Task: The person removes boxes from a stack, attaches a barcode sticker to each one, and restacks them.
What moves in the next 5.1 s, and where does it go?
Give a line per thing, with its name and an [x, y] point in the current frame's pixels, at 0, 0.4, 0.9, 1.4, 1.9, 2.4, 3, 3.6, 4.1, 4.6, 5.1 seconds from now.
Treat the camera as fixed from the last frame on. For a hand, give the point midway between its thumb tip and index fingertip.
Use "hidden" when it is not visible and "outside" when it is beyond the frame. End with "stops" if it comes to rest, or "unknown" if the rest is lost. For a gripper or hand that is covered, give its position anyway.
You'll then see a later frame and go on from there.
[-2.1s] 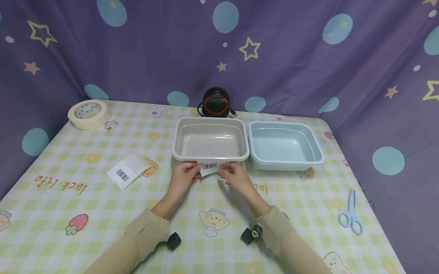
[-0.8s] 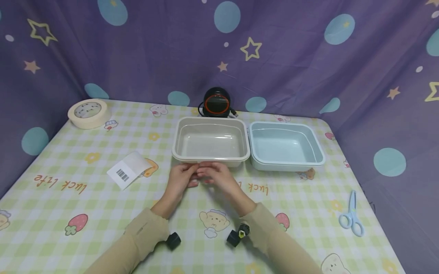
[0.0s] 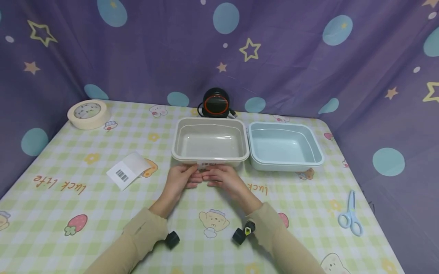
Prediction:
barcode sticker: [206, 165] [207, 165] [210, 163] [210, 163] [210, 159] stops
white sticker backing sheet: [130, 167] [130, 167] [130, 167] [130, 167] [130, 167] [130, 167] [130, 167] [130, 167] [130, 167] [133, 169] [138, 173]
barcode sticker: [121, 175] [121, 175] [121, 175] [121, 175] [121, 175] [121, 175] [121, 175] [121, 175] [121, 175] [123, 177] [134, 180]
left hand: [193, 168] [194, 166] [194, 166] [201, 167] [196, 163] [202, 164] [195, 162] [167, 159] [122, 155] [119, 163] [128, 163]
right hand: [202, 170] [204, 170] [216, 169] [206, 168] [216, 164] [213, 163] [221, 162] [220, 166] [209, 169] [202, 171] [201, 173]

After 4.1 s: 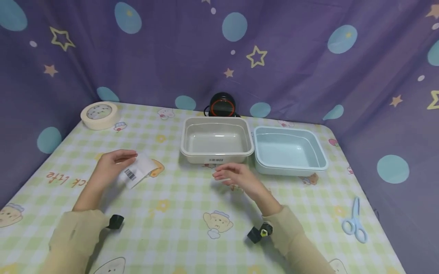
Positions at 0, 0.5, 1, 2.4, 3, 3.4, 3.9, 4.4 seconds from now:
white sticker backing sheet: [140, 167] [141, 168] [147, 171] [229, 141] [229, 147] [234, 142] [233, 137] [230, 136]
barcode sticker: [130, 174] [131, 176] [142, 179] [228, 155] [233, 160] [235, 155] [237, 150] [240, 144]
left hand: [131, 154] [128, 162] [136, 163] [204, 144] [211, 150] [218, 154] stops
right hand: [214, 170] [208, 171] [206, 173] [237, 149] [241, 145] [225, 158] stops

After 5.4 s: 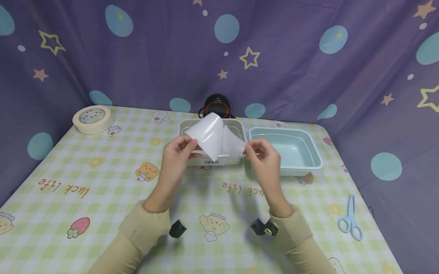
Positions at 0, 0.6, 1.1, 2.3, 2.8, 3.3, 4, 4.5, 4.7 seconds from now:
white sticker backing sheet: [207, 135] [199, 134] [166, 142] [144, 177] stops
barcode sticker: [233, 142] [236, 141] [239, 140] [239, 143] [234, 146] [234, 152] [237, 156] [266, 162] [273, 164]
left hand: [192, 142] [180, 138] [144, 145] unknown
right hand: [242, 145] [248, 142] [252, 141] [248, 143] [243, 145] [235, 149] [237, 155] [271, 158] [279, 162]

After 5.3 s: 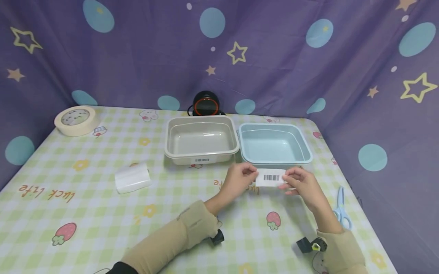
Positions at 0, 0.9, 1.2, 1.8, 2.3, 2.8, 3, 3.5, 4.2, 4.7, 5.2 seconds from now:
barcode sticker: [271, 177] [276, 172] [274, 171] [273, 170] [275, 169] [274, 169] [274, 168] [277, 168] [273, 165] stops
left hand: [253, 174] [261, 174] [260, 173] [257, 173] [265, 174] [260, 173] [260, 174] [267, 171] [259, 171] stops
right hand: [278, 177] [280, 171] [279, 170] [279, 167] [279, 166] [280, 165] [280, 165] [280, 166] [280, 167] [270, 164] [274, 166]

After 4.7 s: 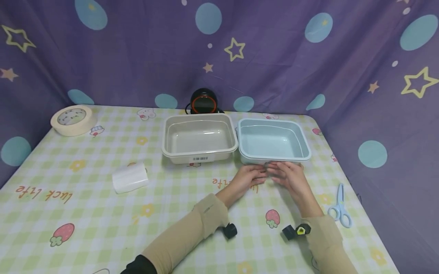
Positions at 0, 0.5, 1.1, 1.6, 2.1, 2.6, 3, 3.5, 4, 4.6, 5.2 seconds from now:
light blue plastic box: [274, 142] [274, 142] [274, 142] [274, 142] [274, 142] [274, 142] [274, 142] [274, 142] [273, 141] [275, 142] [280, 121]
barcode sticker: [268, 163] [270, 164] [271, 163] [270, 163] [271, 163] [271, 163] [271, 163] [271, 163] [271, 163] [273, 164] [277, 144]
left hand: [258, 170] [257, 170] [257, 170] [256, 169] [256, 169] [251, 169] [223, 149] [172, 129] [160, 136] [162, 139] [169, 141]
right hand: [269, 163] [273, 164] [273, 163] [268, 164] [279, 165] [309, 153] [306, 145] [303, 144] [303, 145] [306, 147] [315, 130]

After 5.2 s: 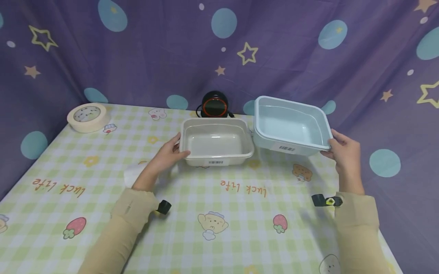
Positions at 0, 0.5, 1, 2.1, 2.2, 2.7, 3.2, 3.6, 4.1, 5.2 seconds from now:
beige plastic box: [217, 141] [223, 144] [212, 152] [230, 163] [230, 163] [230, 163] [229, 163] [229, 163] [229, 163] [223, 170]
light blue plastic box: [292, 126] [270, 120] [252, 125] [234, 133] [233, 134] [232, 135] [231, 136] [231, 137] [232, 138] [224, 144]
barcode sticker: [215, 163] [226, 165] [230, 166] [230, 166] [230, 166] [230, 166] [230, 166] [230, 166] [230, 166] [222, 172]
barcode sticker: [287, 148] [268, 144] [252, 149] [235, 157] [235, 158] hidden hidden hidden hidden hidden
left hand: [179, 141] [191, 143] [196, 144] stops
right hand: [326, 135] [306, 126] [288, 127] [269, 133] [269, 134] [266, 135] [264, 136] [264, 137] [264, 141] [257, 148]

